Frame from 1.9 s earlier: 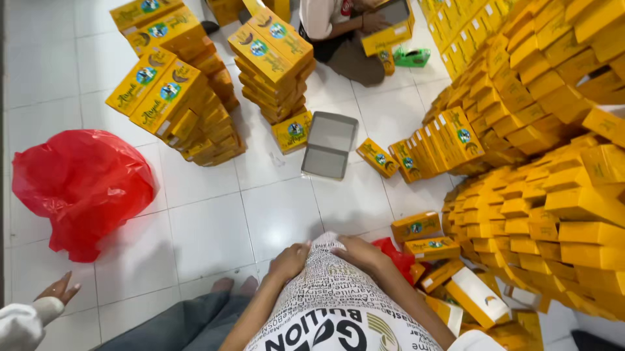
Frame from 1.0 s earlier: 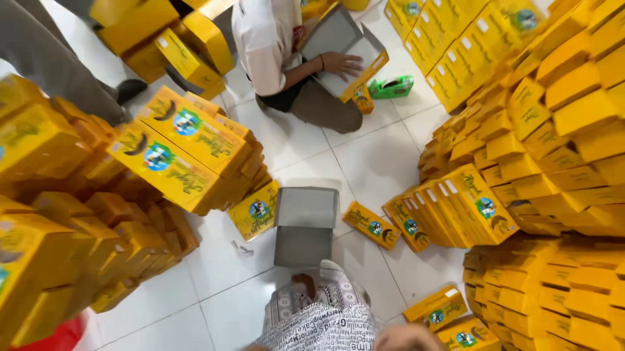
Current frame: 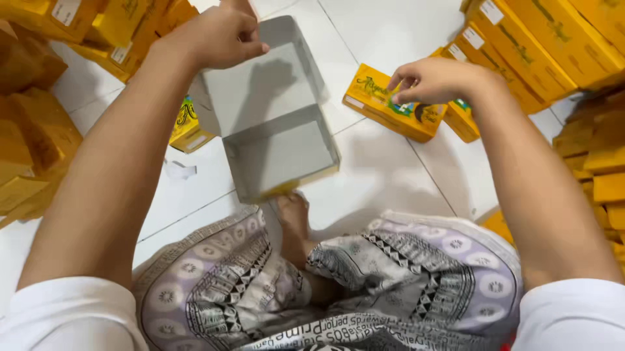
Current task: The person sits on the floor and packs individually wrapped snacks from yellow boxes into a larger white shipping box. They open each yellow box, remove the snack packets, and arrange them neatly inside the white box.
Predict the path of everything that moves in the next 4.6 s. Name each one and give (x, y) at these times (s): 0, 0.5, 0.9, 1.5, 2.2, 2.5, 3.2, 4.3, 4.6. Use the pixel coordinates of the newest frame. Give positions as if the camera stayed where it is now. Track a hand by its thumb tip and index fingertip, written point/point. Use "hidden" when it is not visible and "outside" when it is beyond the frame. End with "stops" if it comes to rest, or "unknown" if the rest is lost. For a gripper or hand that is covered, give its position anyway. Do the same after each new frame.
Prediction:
white shipping box with hinged lid: (269, 122) (261, 92) (265, 66) stops
yellow Aisyah snack box: (394, 103) (394, 103) (396, 92) (394, 107) (392, 134) (381, 127) (396, 129) (390, 142) (390, 142)
bunch of brown snack packets: hidden hidden hidden (387, 125) (380, 142) (378, 148) (388, 149) (339, 157) (295, 149)
left hand: (265, 53)/(240, 60) (318, 183)/(316, 142) (370, 135)/(384, 99) (384, 105)/(373, 111) (370, 188)/(371, 187) (367, 145)/(368, 144) (374, 160)/(371, 151) (322, 156)/(301, 146) (287, 146)/(262, 137)
right hand: (397, 106)/(392, 100) (402, 102)/(400, 90) (380, 121)/(386, 86) (408, 121)/(411, 120) (404, 139)/(393, 131) (368, 151)/(384, 149) (392, 139)/(407, 137) (393, 159)/(373, 143) (330, 168)/(328, 139)

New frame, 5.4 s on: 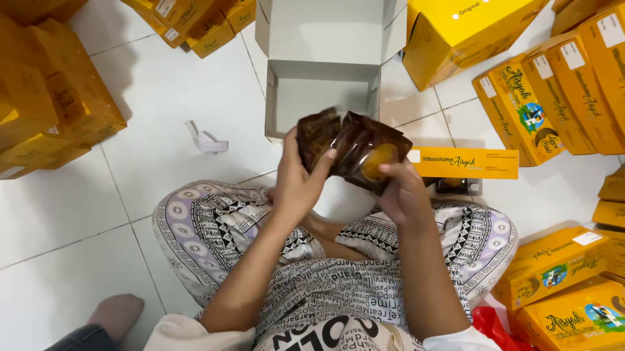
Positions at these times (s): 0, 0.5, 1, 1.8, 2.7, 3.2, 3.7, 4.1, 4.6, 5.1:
yellow Aisyah snack box: (451, 168) (451, 168) (451, 168) (451, 168) (451, 168) (447, 162) (444, 154) (532, 172) outside hidden
yellow Aisyah snack box: (520, 117) (520, 117) (520, 117) (520, 117) (520, 117) (520, 117) (520, 117) (520, 117) (533, 110) (502, 132)
bunch of brown snack packets: (352, 149) (342, 113) (297, 84) (314, 107) (322, 92) (317, 94) stops
bunch of brown snack packets: hidden hidden hidden hidden hidden hidden (448, 176) (465, 199) (518, 151) (480, 169)
left hand: (336, 157)/(310, 130) (324, 98)/(313, 95) (294, 114)/(278, 84) (312, 135)/(294, 86) (333, 115)/(314, 70) (427, 183)/(431, 167) (434, 173)/(418, 158) (507, 161)/(500, 153) (598, 225)/(597, 221) (459, 144)/(496, 126)
right hand: (378, 173)/(379, 144) (358, 134)/(357, 99) (304, 104)/(308, 70) (304, 131)/(330, 90) (356, 149)/(361, 125) (457, 161)/(465, 160) (448, 171)/(459, 151) (471, 188)/(465, 173) (503, 165)/(518, 149) (485, 181)/(489, 167)

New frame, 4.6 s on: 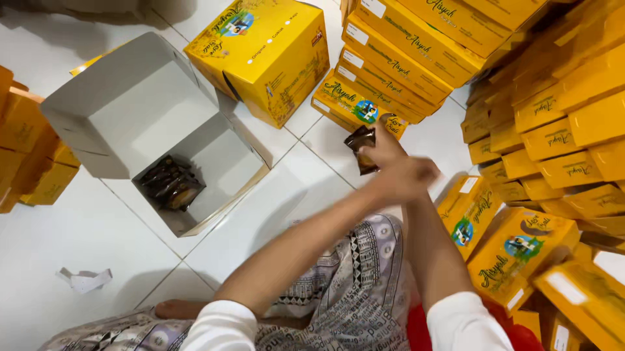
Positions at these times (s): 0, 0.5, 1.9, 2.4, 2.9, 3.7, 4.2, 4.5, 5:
yellow Aisyah snack box: (359, 110) (354, 138) (281, 193) (265, 197) stops
bunch of brown snack packets: (362, 149) (353, 176) (308, 199) (287, 195) (267, 197) (287, 215) (200, 211) (173, 180) (195, 194)
left hand: (434, 187)/(437, 181) (329, 161)/(345, 134) (263, 188)/(269, 175) (286, 197)/(274, 196) (254, 202)/(250, 199) (255, 212)/(250, 203) (142, 216)/(162, 203) (187, 196)/(131, 184) (198, 213)/(159, 196)
right hand: (357, 167)/(364, 147) (364, 183)/(359, 170) (307, 198)/(310, 184) (293, 180)/(292, 173) (300, 196)/(323, 173) (327, 210)/(308, 207) (228, 209)/(217, 180) (193, 186)/(181, 161) (210, 209)/(190, 178)

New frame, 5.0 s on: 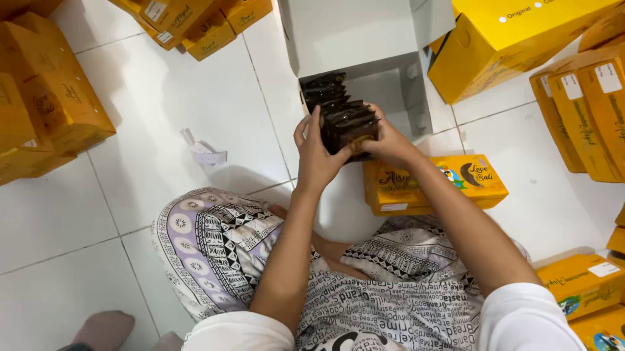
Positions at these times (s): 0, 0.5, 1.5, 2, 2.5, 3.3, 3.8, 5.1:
yellow Aisyah snack box: (436, 183) (436, 183) (436, 183) (436, 183) (436, 183) (436, 183) (456, 175) (445, 163)
bunch of brown snack packets: (349, 127) (345, 120) (343, 138) (343, 138) (345, 140) (335, 142) stops
bunch of brown snack packets: hidden hidden hidden hidden hidden hidden (426, 199) (458, 204)
left hand: (349, 150)/(319, 112) (342, 141)/(306, 107) (323, 115)/(313, 94) (306, 107)/(301, 97) (314, 107)/(310, 94) (396, 171)/(405, 161) (427, 178)/(434, 165) (431, 215)/(439, 201)
right hand: (359, 151)/(354, 109) (354, 143)/(359, 103) (346, 121)/(353, 118) (363, 95)/(360, 111) (375, 100)/(367, 103) (398, 131)/(397, 119) (445, 202)/(446, 192) (489, 189)/(499, 190)

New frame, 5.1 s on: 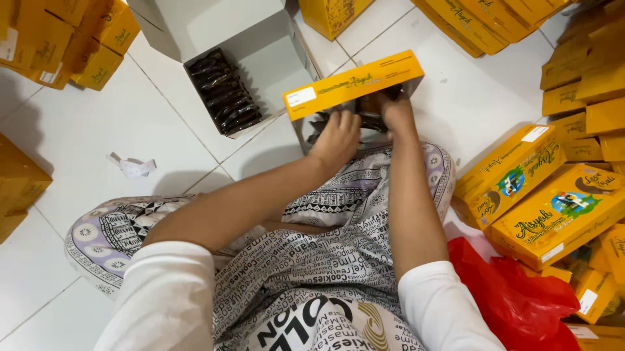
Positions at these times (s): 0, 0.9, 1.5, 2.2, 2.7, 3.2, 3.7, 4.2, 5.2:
yellow Aisyah snack box: (354, 96) (490, 102) stops
stack of yellow snack boxes: (518, 10) (518, 10) (518, 10) (518, 10) (518, 10) (518, 10) outside outside (392, 106)
yellow Aisyah snack box: hidden hidden hidden hidden hidden hidden outside outside (399, 64)
bunch of brown snack packets: (352, 119) (291, 113) (296, 105) (253, 38) (243, 57) (271, 37) (243, 59) stops
left hand: (349, 144)/(351, 129) (270, 108)/(257, 105) (245, 104)/(257, 101) (262, 69)/(216, 12) (257, 92)/(209, 32) (295, 75)/(266, 8) outside outside (324, 101)/(324, 82)
right hand: (373, 94)/(395, 95) (322, 111)/(304, 92) (349, 109)/(327, 88) (263, 60)/(272, 5) (263, 90)/(258, 38) (292, 62)/(290, 18) outside outside (468, 70)/(436, 71)

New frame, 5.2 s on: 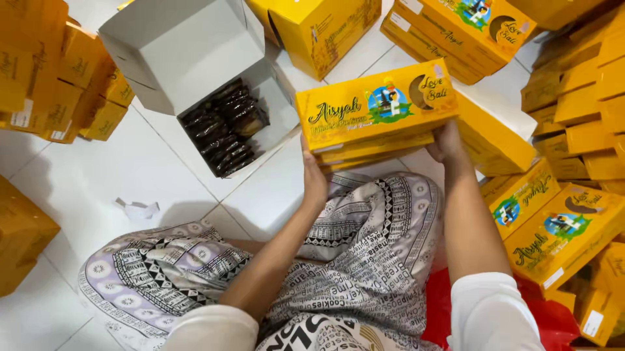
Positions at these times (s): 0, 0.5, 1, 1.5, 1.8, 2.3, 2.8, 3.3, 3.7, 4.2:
stack of yellow snack boxes: (376, 141) (366, 100) stops
yellow Aisyah snack box: (377, 105) (382, 76) (349, 161) (281, 170) (288, 160) (286, 153) (291, 156) (296, 161) (291, 152) (299, 148)
bunch of brown snack packets: hidden hidden hidden (286, 189) (285, 187) (302, 171) (322, 169) (286, 186) (282, 182) (261, 187)
left hand: (305, 150)/(306, 129) (325, 103)/(301, 78) (343, 203)/(339, 156) (276, 176)/(282, 153) (271, 159)/(274, 148) (295, 169)/(304, 157) (302, 178)/(328, 161) (315, 198)/(314, 188) (286, 210)/(273, 184) (265, 189)/(267, 175)
right hand: (445, 104)/(417, 104) (465, 105)/(455, 99) (401, 163)/(414, 145) (351, 168)/(349, 160) (311, 161)/(324, 144) (320, 156)/(324, 148) (342, 162)/(337, 154) (334, 169)/(334, 163) (325, 164)/(332, 155) (297, 184)/(298, 171)

